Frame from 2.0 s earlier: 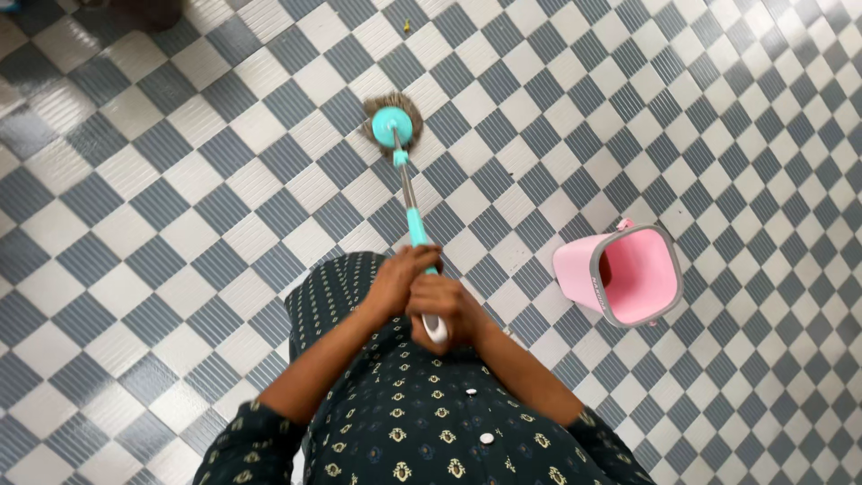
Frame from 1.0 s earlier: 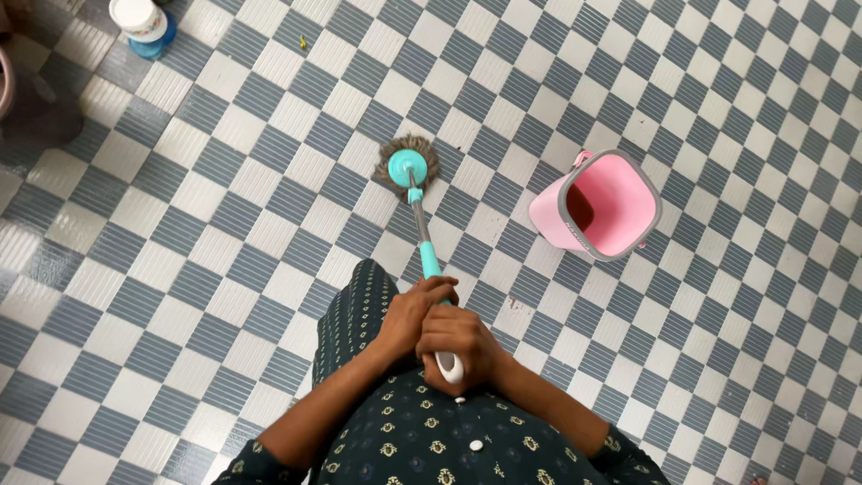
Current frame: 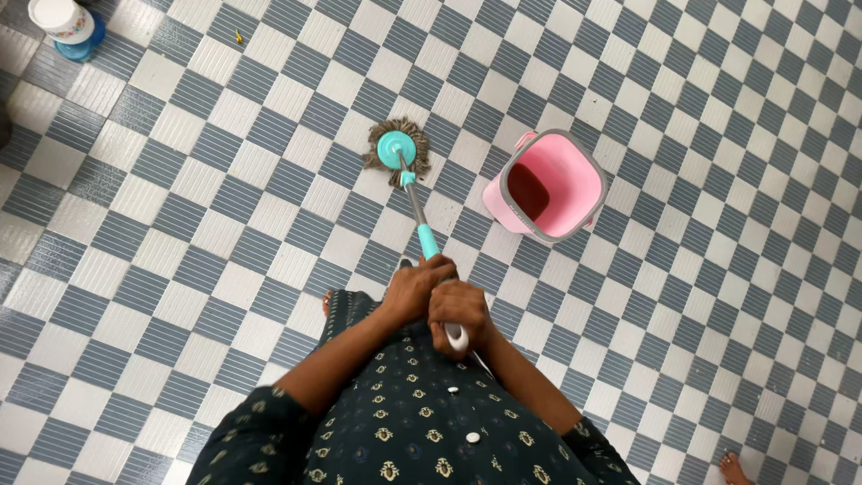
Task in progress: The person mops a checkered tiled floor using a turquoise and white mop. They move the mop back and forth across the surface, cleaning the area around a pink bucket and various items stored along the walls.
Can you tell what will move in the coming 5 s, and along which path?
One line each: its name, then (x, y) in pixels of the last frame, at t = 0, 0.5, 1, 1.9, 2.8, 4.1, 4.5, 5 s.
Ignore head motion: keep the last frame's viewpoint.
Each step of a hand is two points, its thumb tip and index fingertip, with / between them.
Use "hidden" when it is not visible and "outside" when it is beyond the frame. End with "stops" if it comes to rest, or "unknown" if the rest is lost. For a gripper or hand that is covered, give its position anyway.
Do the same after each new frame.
turquoise and white spin mop: (423, 229) (438, 204) (416, 211) (338, 239) (265, 291) (222, 392) (222, 431) (201, 433)
left hand: (444, 285)/(450, 276) (465, 254)/(466, 252) (453, 244)/(456, 236) (392, 273)/(391, 259) (331, 297)/(328, 288) (308, 375)/(298, 365) (310, 396)/(302, 391) (287, 389)/(278, 383)
right hand: (435, 322)/(436, 322) (464, 295)/(465, 297) (464, 277)/(463, 276) (400, 308)/(396, 304) (343, 344)/(337, 342) (322, 436)/(310, 438) (319, 458)/(314, 459) (304, 445)/(297, 449)

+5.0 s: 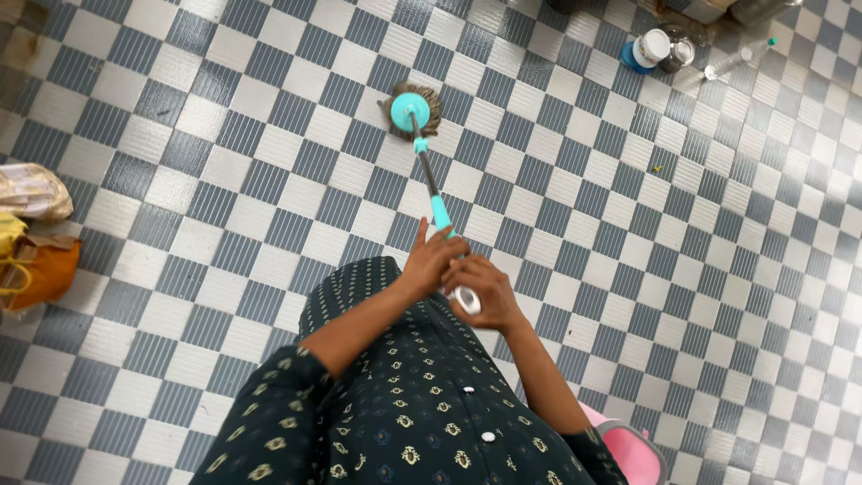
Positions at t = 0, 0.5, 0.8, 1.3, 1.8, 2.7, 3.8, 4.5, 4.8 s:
turquoise and white spin mop: (436, 201) (429, 193) (421, 190) (392, 216) (345, 219) (257, 220) (198, 271) (171, 274) (163, 286)
left hand: (457, 261)/(464, 254) (468, 243)/(472, 226) (452, 231)/(458, 222) (453, 246)/(448, 234) (412, 259)/(411, 242) (340, 237)/(332, 231) (291, 264)/(276, 253) (264, 273)/(248, 258) (248, 275)/(238, 265)
right hand: (453, 299)/(450, 293) (467, 273)/(464, 256) (463, 272)/(455, 254) (462, 278)/(453, 266) (424, 293)/(412, 282) (344, 279)/(326, 272) (300, 299)/(288, 303) (275, 301)/(266, 304) (257, 314)/(249, 314)

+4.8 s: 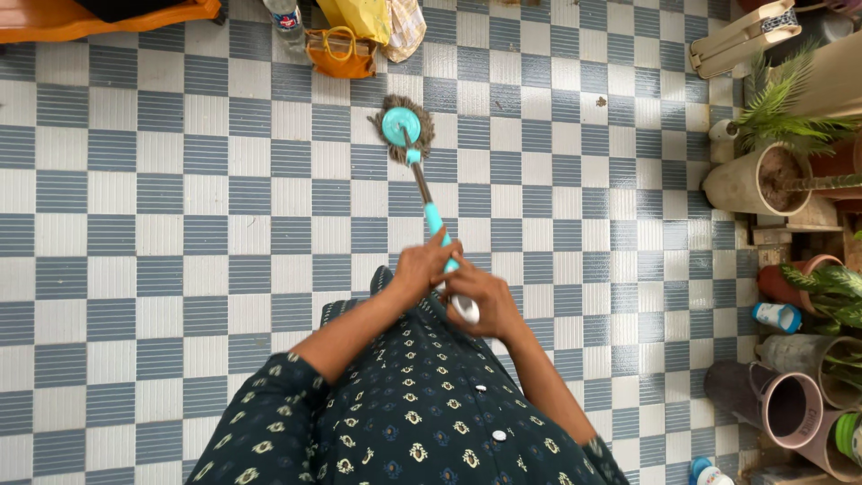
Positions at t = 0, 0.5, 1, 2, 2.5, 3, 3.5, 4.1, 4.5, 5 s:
turquoise and white spin mop: (430, 207) (428, 202) (440, 193) (483, 213) (493, 296) (510, 315) (494, 368) (459, 407) (499, 379) (460, 396)
left hand: (449, 260)/(455, 249) (441, 269)/(449, 249) (450, 244)/(456, 239) (471, 261)/(477, 257) (463, 344)/(475, 336) (482, 350)/(488, 348) (460, 385)/(470, 386) (399, 413)/(410, 418) (443, 377)/(452, 384) (399, 384)/(406, 391)
right hand: (451, 305)/(450, 299) (440, 302)/(441, 296) (432, 278)/(441, 278) (446, 286)/(457, 289) (435, 374)/(448, 380) (457, 381)/(465, 390) (430, 418)/(438, 425) (364, 444)/(370, 456) (420, 382)/(422, 393) (374, 381)/(374, 394)

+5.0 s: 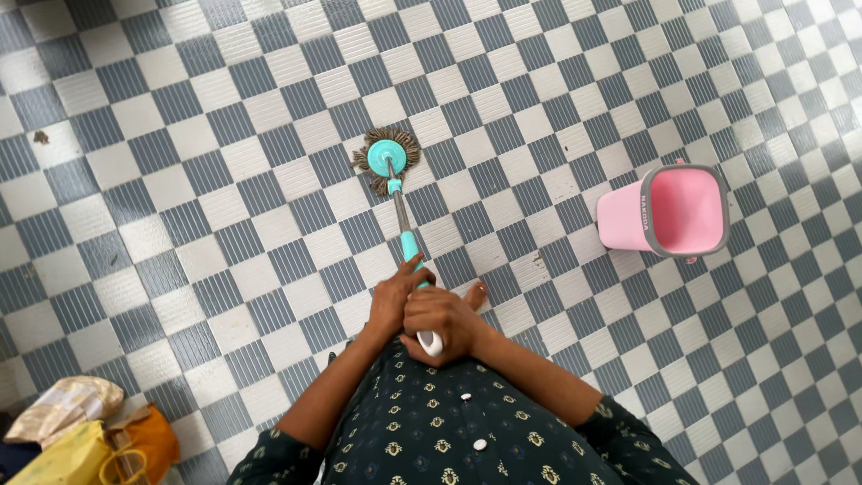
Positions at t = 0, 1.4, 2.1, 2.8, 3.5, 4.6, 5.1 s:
turquoise and white spin mop: (407, 236) (475, 186) (514, 149) (559, 135) (570, 147) (584, 133) (582, 158)
left hand: (423, 287)/(427, 278) (475, 244)/(479, 238) (505, 203)/(510, 200) (548, 187)/(551, 183) (561, 194)/(568, 189) (564, 188)/(573, 181) (560, 223)/(577, 212)
right hand: (408, 343)/(419, 338) (461, 273)/(472, 276) (491, 223)/(499, 225) (545, 197)/(553, 200) (558, 206)/(568, 207) (563, 193)/(573, 195) (569, 217)/(579, 221)

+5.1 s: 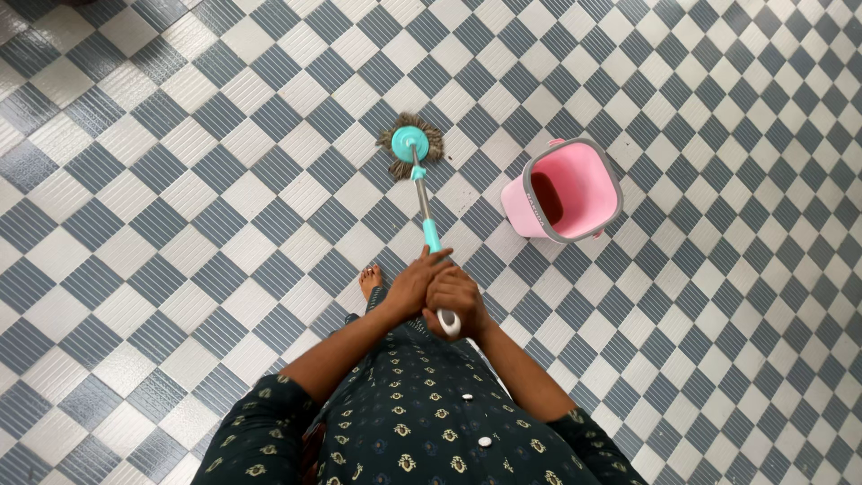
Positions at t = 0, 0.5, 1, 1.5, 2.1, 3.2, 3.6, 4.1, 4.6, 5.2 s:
turquoise and white spin mop: (428, 224) (441, 201) (440, 172) (445, 225) (459, 174) (474, 195) (502, 155) (538, 142) (586, 109) (601, 95)
left hand: (443, 282)/(455, 264) (455, 254)/(462, 244) (445, 225)/(456, 209) (449, 287)/(458, 270) (456, 231)/(470, 219) (452, 256)/(468, 244) (478, 205)/(495, 199) (508, 202)/(520, 195) (554, 161)/(569, 152) (563, 147)/(582, 137)
right hand: (425, 310)/(436, 311) (437, 288)/(446, 288) (434, 241)/(441, 242) (430, 324)/(440, 322) (439, 247)/(443, 248) (428, 265)/(436, 267) (457, 204)/(466, 207) (500, 190)/(509, 192) (551, 154)/(559, 157) (568, 135)/(577, 135)

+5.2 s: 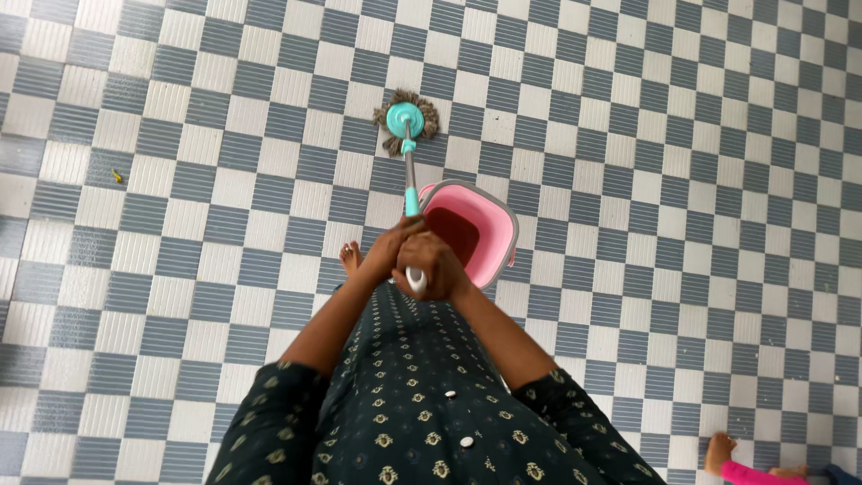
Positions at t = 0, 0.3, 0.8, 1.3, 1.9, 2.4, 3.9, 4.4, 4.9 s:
turquoise and white spin mop: (411, 191) (417, 173) (406, 122) (395, 120) (409, 85) (441, 27) outside outside outside
left hand: (415, 246)/(427, 223) (429, 234)/(441, 214) (409, 188)/(425, 170) (394, 195)/(413, 173) (399, 157)/(418, 140) (437, 100)/(449, 92) (494, 39)/(506, 29) (517, 14)/(529, 1) outside
right hand: (399, 275)/(406, 272) (409, 265)/(420, 260) (383, 198)/(392, 195) (358, 189)/(369, 187) (367, 147)/(378, 146) (411, 84)/(417, 81) (491, 15)/(496, 11) outside outside

